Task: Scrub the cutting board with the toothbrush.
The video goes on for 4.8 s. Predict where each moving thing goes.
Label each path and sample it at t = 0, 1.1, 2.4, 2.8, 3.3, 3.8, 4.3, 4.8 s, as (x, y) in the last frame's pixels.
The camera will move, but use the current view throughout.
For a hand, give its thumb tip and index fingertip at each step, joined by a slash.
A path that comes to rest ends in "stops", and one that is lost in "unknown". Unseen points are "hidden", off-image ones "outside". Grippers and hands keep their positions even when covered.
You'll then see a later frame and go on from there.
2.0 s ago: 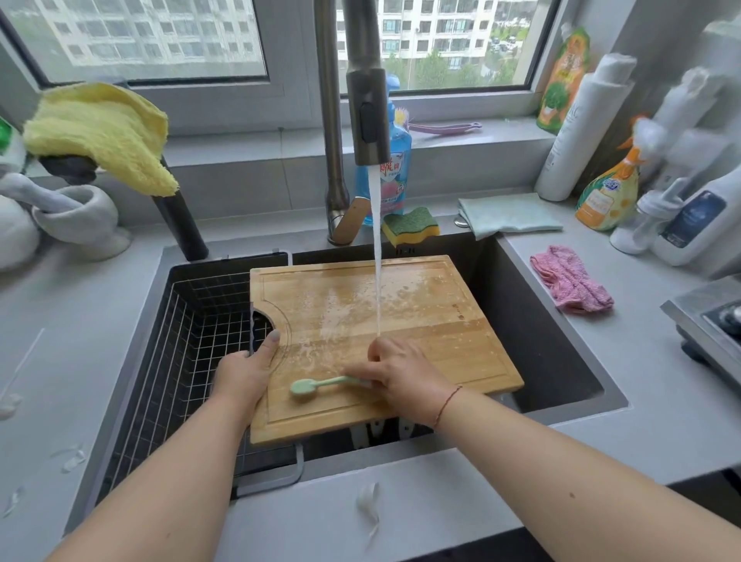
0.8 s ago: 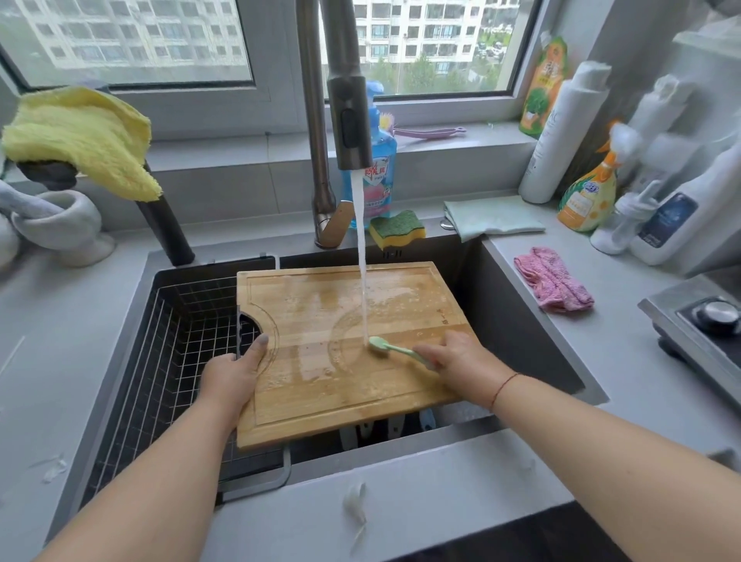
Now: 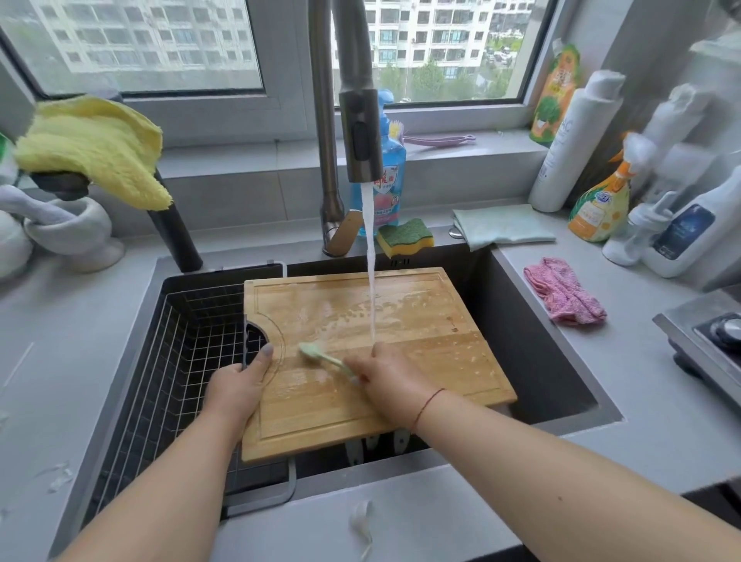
wooden cutting board: (368, 355) (374, 352) (425, 325) (401, 334) (380, 338) (379, 340) (365, 314) (356, 288)
light green toothbrush: (338, 364) (484, 331) (565, 303) (526, 319) (498, 343) (490, 350) (413, 296) (366, 275)
left hand: (276, 342)/(263, 383) (274, 343)/(269, 380) (291, 315)/(306, 344) (267, 308)/(283, 341) (247, 292)/(267, 335) (279, 307)/(295, 317) (334, 288)/(334, 294) (329, 268)/(341, 278)
right hand: (342, 374)/(352, 387) (470, 331)/(487, 349) (538, 297)/(556, 312) (509, 322)/(519, 334) (482, 340)/(493, 355) (471, 346)/(488, 366) (402, 345)/(411, 329) (392, 316)/(392, 283)

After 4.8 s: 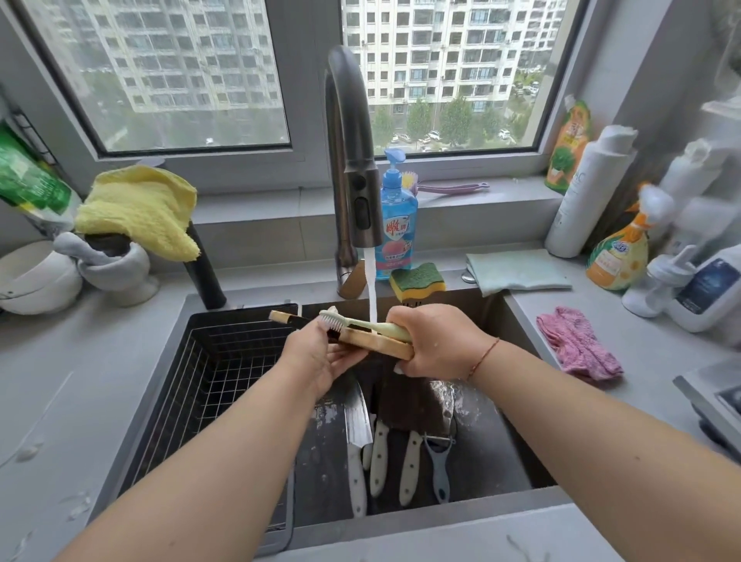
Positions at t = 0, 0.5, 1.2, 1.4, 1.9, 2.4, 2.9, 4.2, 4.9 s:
wooden cutting board: (359, 338) (396, 333) (385, 390) (385, 395) (389, 399) (377, 402) (373, 403) (446, 388) (419, 372)
light green toothbrush: (368, 327) (379, 254) (348, 271) (353, 286) (479, 344) (500, 381) (494, 398) (576, 353) (551, 337)
left hand: (336, 316)/(347, 326) (318, 321)/(326, 297) (343, 326)/(323, 362) (321, 324)/(313, 363) (286, 336)/(306, 374) (269, 337)/(289, 367) (265, 327)/(281, 367) (315, 334)/(341, 363) (286, 322)/(328, 351)
right hand: (392, 368)/(393, 336) (410, 311)/(406, 271) (353, 310)/(363, 286) (344, 320)/(362, 302) (467, 359)/(477, 363) (483, 386)/(496, 395) (476, 403)/(488, 414) (555, 361)/(561, 357) (524, 339)/(532, 341)

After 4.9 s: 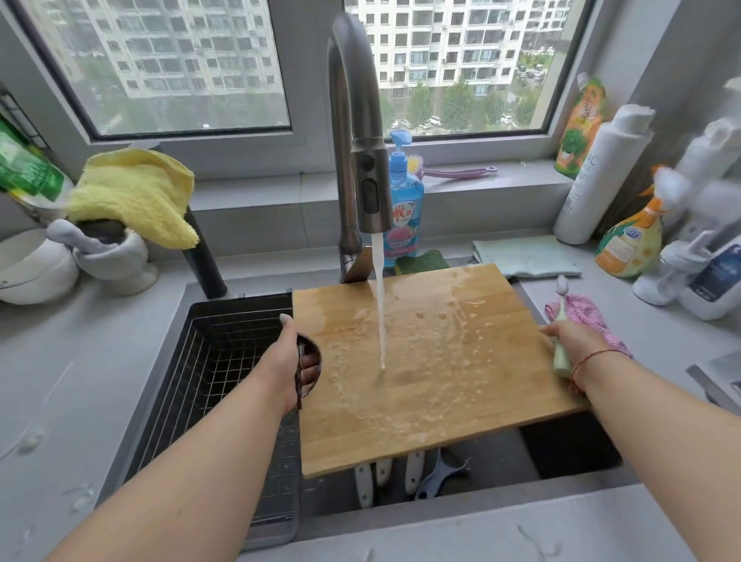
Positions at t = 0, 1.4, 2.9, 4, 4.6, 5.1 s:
wooden cutting board: (426, 362) (376, 373) (171, 368) (152, 377) (176, 400) (181, 398)
light green toothbrush: (562, 326) (502, 380) (340, 351) (278, 364) (285, 390) (270, 378)
left hand: (289, 311)/(333, 340) (271, 276)/(297, 317) outside (15, 317)/outside (60, 340)/(38, 317) (72, 343)/(53, 339)
right hand: (534, 328)/(541, 329) (481, 378)/(488, 388) (317, 347)/(330, 369) (258, 367)/(270, 368) (271, 393)/(270, 411) (246, 388)/(264, 388)

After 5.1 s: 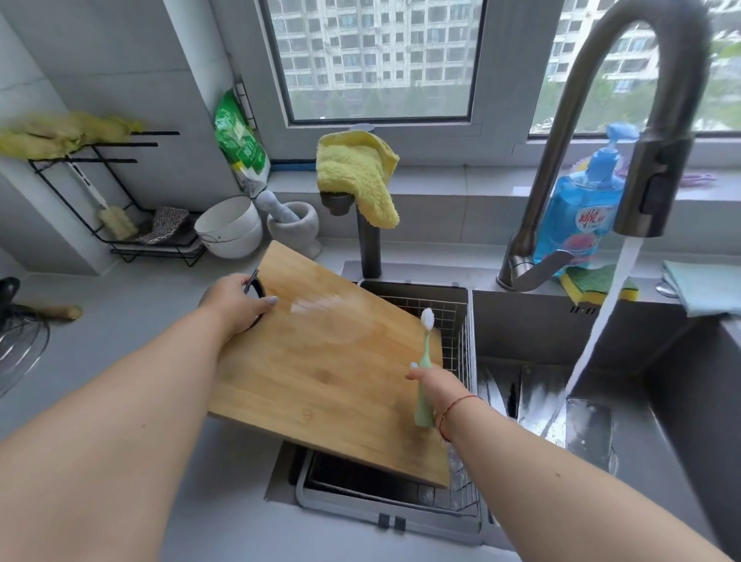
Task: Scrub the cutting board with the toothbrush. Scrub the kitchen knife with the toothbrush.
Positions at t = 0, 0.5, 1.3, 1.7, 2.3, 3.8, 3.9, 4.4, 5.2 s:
wooden cutting board: (336, 365) (316, 357) (317, 366) stops
light green toothbrush: (425, 366) (402, 361) (526, 347) (611, 393) (596, 406) (593, 396) (587, 397) (596, 394) (617, 393)
white-handled cleaver knife: (541, 411) (541, 411) (541, 411) (541, 411) (541, 411) (558, 406) (568, 397) (566, 365) (575, 352)
left hand: (279, 298)/(263, 292) (257, 301)/(222, 284) (487, 343)/(485, 343) (548, 395)/(555, 407) (520, 436)/(522, 437) (542, 421)/(546, 422) (542, 424)/(541, 416) (540, 386)/(531, 383) (544, 377)/(536, 377)
right hand: (406, 371)/(414, 375) (383, 366)/(382, 373) (502, 348)/(502, 362) (586, 398)/(602, 407) (581, 417)/(583, 422) (600, 410)/(596, 418) (616, 413)/(601, 416) (610, 408)/(585, 377) (633, 407)/(606, 374)

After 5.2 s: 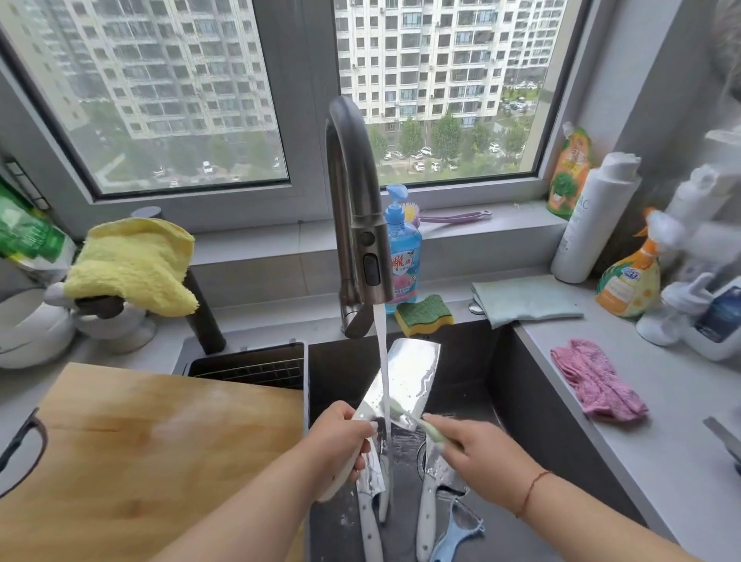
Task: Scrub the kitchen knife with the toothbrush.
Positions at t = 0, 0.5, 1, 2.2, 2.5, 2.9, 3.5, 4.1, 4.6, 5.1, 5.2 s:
light green toothbrush: (425, 426) (461, 418) (434, 418) (455, 396) (458, 400) (456, 414) (428, 446) (457, 404) (447, 416) (439, 443) (458, 429)
white-handled cleaver knife: (391, 395) (396, 398) (400, 405) (398, 419) (403, 429) (408, 436) (409, 432) (410, 429) (414, 426) (409, 424) (409, 422)
left hand: (369, 426)/(364, 427) (374, 431)/(366, 431) (379, 438)/(370, 439) (374, 445)/(363, 446) (381, 455)/(382, 464) (390, 454)/(389, 466) (390, 449)/(388, 467) (371, 432)/(385, 462) (380, 430)/(394, 471) stops
right hand: (435, 438)/(417, 409) (470, 431)/(453, 403) (444, 427)/(431, 417) (463, 404)/(445, 378) (470, 410)/(449, 390) (467, 422)/(451, 410) (440, 449)/(423, 436) (460, 404)/(446, 391) (456, 420)/(442, 412) (449, 450)/(434, 435) (462, 437)/(447, 426)

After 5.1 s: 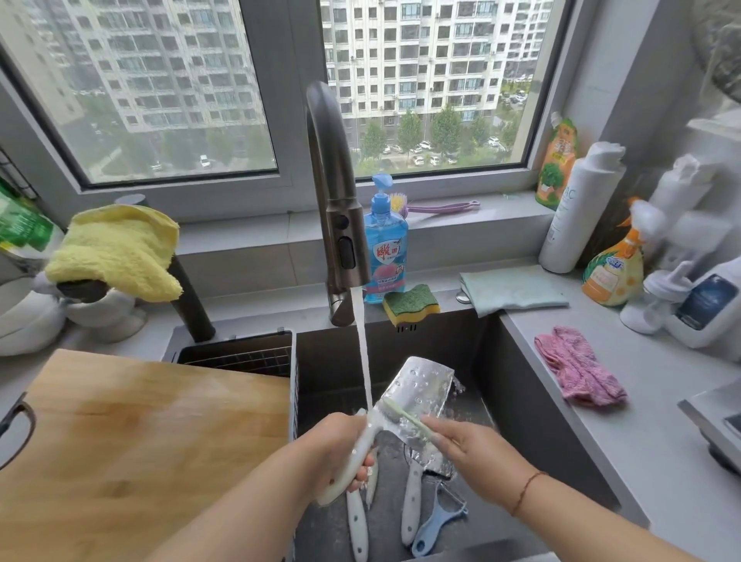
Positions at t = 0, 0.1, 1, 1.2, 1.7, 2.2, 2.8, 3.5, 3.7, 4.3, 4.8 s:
light green toothbrush: (419, 425) (439, 412) (452, 399) (402, 432) (411, 411) (427, 390) (404, 408) (408, 413) (436, 404) (415, 421) (453, 407)
white-handled cleaver knife: (396, 410) (396, 409) (385, 405) (384, 405) (382, 405) (385, 402) (384, 397) stops
left hand: (362, 414)/(374, 451) (365, 413)/(375, 451) (375, 439)/(359, 420) (371, 441)/(357, 421) (370, 436)/(355, 416) (377, 435)/(360, 414) (373, 429)/(356, 410) (370, 422)/(354, 401) (367, 426)/(352, 405) stops
right hand: (429, 432)/(416, 418) (442, 419)/(428, 410) (461, 403)/(446, 397) (416, 437)/(400, 435) (422, 414)/(407, 404) (433, 396)/(419, 392) (413, 411)/(401, 402) (419, 421)/(403, 415) (440, 407)/(427, 403) (425, 431)/(409, 409) (458, 412)/(447, 400)

